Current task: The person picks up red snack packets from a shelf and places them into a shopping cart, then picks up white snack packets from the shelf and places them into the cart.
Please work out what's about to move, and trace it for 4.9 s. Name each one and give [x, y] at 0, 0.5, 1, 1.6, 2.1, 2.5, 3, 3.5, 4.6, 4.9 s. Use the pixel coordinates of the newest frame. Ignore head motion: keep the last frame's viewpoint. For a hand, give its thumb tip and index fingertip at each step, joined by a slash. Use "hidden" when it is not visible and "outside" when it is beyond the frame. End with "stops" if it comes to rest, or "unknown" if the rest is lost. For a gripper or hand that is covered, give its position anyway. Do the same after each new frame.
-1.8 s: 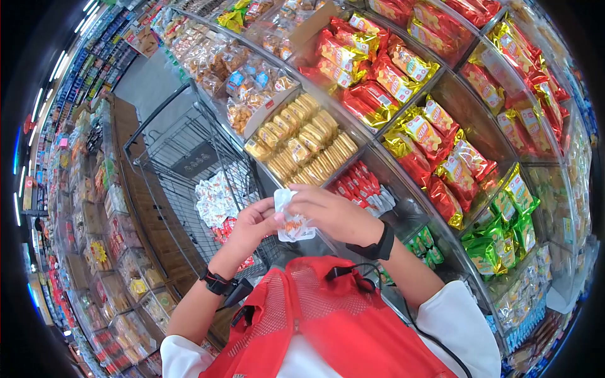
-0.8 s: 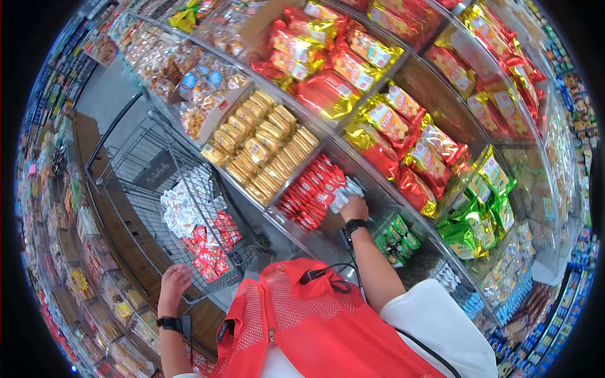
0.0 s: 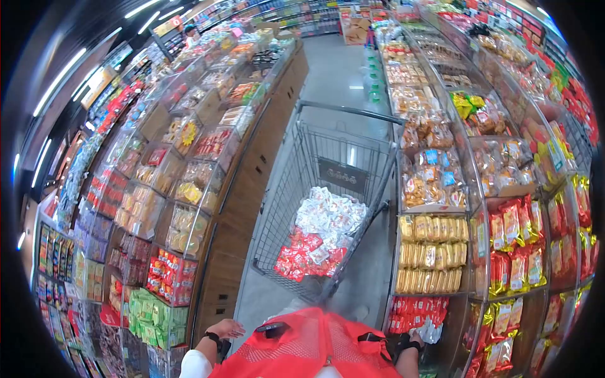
bunch of white snack packets: hidden hidden hidden hidden [315, 215] [306, 208] [290, 245] [308, 309] [376, 356] [385, 368]
left hand: [239, 326]/[242, 326] [241, 314]/[244, 315] [299, 241]/[298, 238] [322, 214]/[318, 202] [322, 226]/[322, 224] [299, 207]/[298, 201] [279, 246]/[281, 234] [293, 309]/[309, 293] [360, 353]/[371, 335] [374, 367]/[374, 359]
right hand: [412, 332]/[419, 339] [413, 335]/[419, 341] [409, 356]/[411, 358] [371, 364]/[372, 361] [366, 370]/[367, 368] [380, 375]/[382, 372] [362, 333]/[375, 316] [322, 323]/[334, 306] [386, 373]/[395, 361] [385, 375]/[396, 365]

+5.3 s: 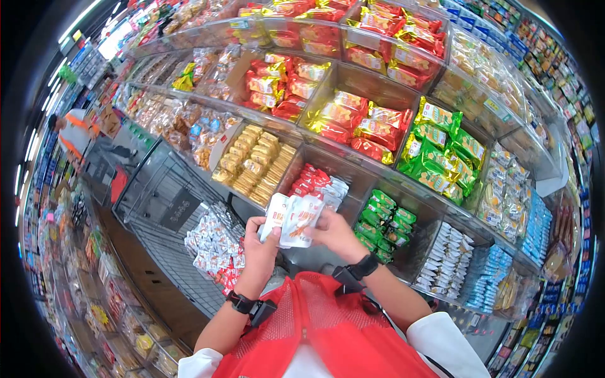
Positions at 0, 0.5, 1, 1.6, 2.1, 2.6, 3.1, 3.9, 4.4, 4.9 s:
bunch of white snack packets: [292, 220] [290, 225] [300, 226] [295, 219] [324, 213] [332, 207] stops
bunch of white snack packets: hidden hidden hidden hidden hidden hidden [217, 231] [215, 241] [202, 254] [248, 256]
left hand: [275, 225]/[270, 220] [290, 239]/[279, 225] [282, 229]/[286, 222] [270, 220]/[284, 227] [210, 292]/[216, 292] [211, 292]/[215, 292] [225, 234]/[210, 229] [217, 244]/[213, 243] [200, 261]/[198, 250] [253, 282]/[236, 254]
right hand: [304, 230]/[303, 214] [301, 240]/[312, 213] [301, 233]/[310, 224] [299, 226]/[304, 216] [324, 216]/[330, 202] [333, 217]/[334, 203] [330, 208]/[340, 204] [336, 214]/[342, 210] [221, 255]/[219, 239] [246, 255]/[243, 233]

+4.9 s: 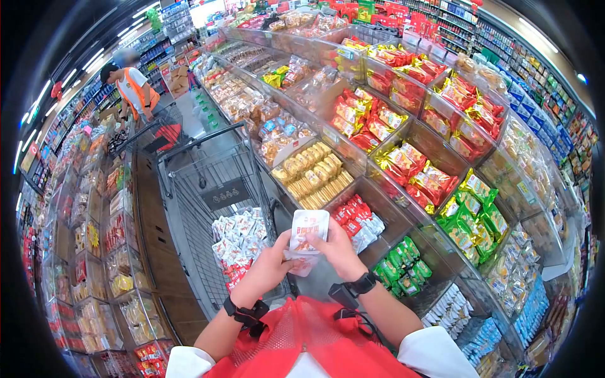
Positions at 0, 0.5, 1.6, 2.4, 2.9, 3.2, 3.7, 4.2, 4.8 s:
bunch of white snack packets: [306, 238] [292, 238] [216, 214] [315, 227] [360, 232] [352, 244] [351, 242] [353, 249] [355, 248]
left hand: [298, 262]/[295, 233] [264, 249]/[261, 239] [224, 222]/[225, 214] [310, 246]/[315, 219] [253, 241]/[250, 235] [218, 289]/[216, 288] [231, 326]/[233, 328] [231, 325]/[235, 328] [230, 245]/[222, 244]
right hand: [307, 235]/[309, 218] [312, 230]/[312, 214] [225, 231]/[231, 216] [312, 235]/[316, 232] [365, 236]/[365, 233] [354, 249]/[361, 241] [353, 248]/[357, 239] [360, 251]/[364, 241] [375, 254]/[380, 250]

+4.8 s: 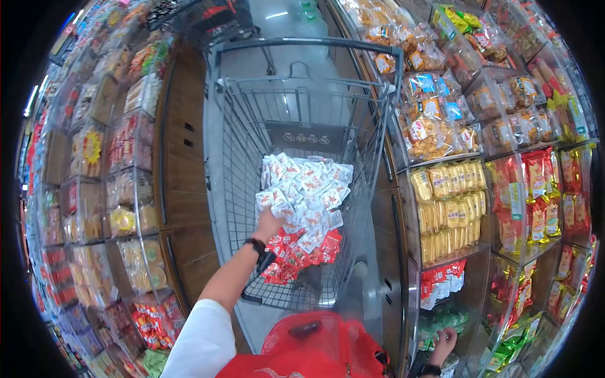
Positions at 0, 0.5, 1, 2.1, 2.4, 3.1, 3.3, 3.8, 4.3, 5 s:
bunch of white snack packets: hidden [280, 162] [289, 174] [283, 242] [335, 359] outside outside outside outside outside
left hand: [287, 220]/[275, 209] [296, 164]/[266, 159] [288, 183]/[280, 167] [274, 246]/[271, 226] [318, 363]/[323, 343] outside outside outside outside outside
right hand: [442, 333]/[447, 330] [413, 349]/[411, 350] [407, 348]/[407, 347] [418, 354]/[418, 351] outside/[402, 367] outside outside outside outside outside

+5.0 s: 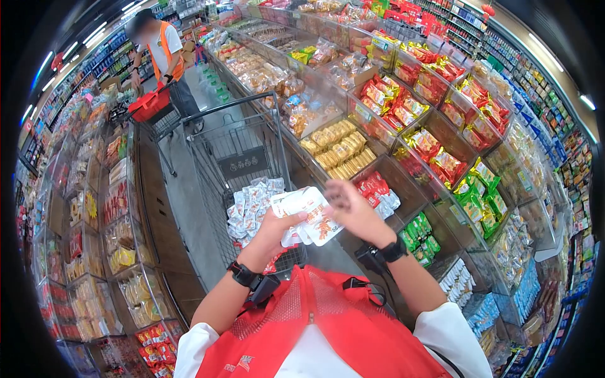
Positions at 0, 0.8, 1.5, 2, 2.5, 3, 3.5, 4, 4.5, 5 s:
bunch of white snack packets: [306, 215] [319, 244] [367, 216] [385, 198] [400, 208] [396, 212] [368, 225] [373, 223] stops
left hand: [309, 215]/[309, 198] [311, 216]/[324, 234] [360, 227]/[359, 215] [368, 198]/[366, 194] [278, 207]/[281, 214] [258, 225]/[264, 232] stops
right hand: [325, 210]/[322, 193] [329, 255]/[332, 243] [366, 216]/[374, 206] [387, 199]/[392, 198] [403, 206]/[403, 206] [399, 208]/[400, 209] [368, 225]/[371, 222] [388, 201]/[388, 201] [391, 199]/[391, 197] [391, 208]/[390, 207]

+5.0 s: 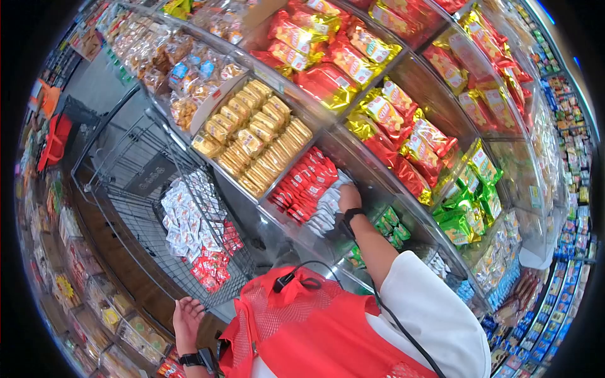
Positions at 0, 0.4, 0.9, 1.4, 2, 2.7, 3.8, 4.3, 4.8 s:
bunch of white snack packets: hidden hidden hidden hidden [180, 232] [188, 224] [205, 289] [313, 293] [310, 289]
left hand: [175, 300]/[188, 300] [175, 309]/[187, 308] [176, 312]/[188, 310] [181, 319]/[190, 317] [196, 243]/[181, 235] [195, 235]/[190, 229] [213, 315]/[210, 299] [280, 300]/[275, 273] [290, 296]/[284, 260]
right hand: [342, 194]/[342, 191] [347, 206]/[348, 204] [349, 197]/[346, 199] [343, 198]/[341, 201] [312, 244]/[316, 236] [299, 239]/[303, 235] [208, 296]/[206, 267] [351, 287]/[354, 258] [343, 274]/[349, 254]

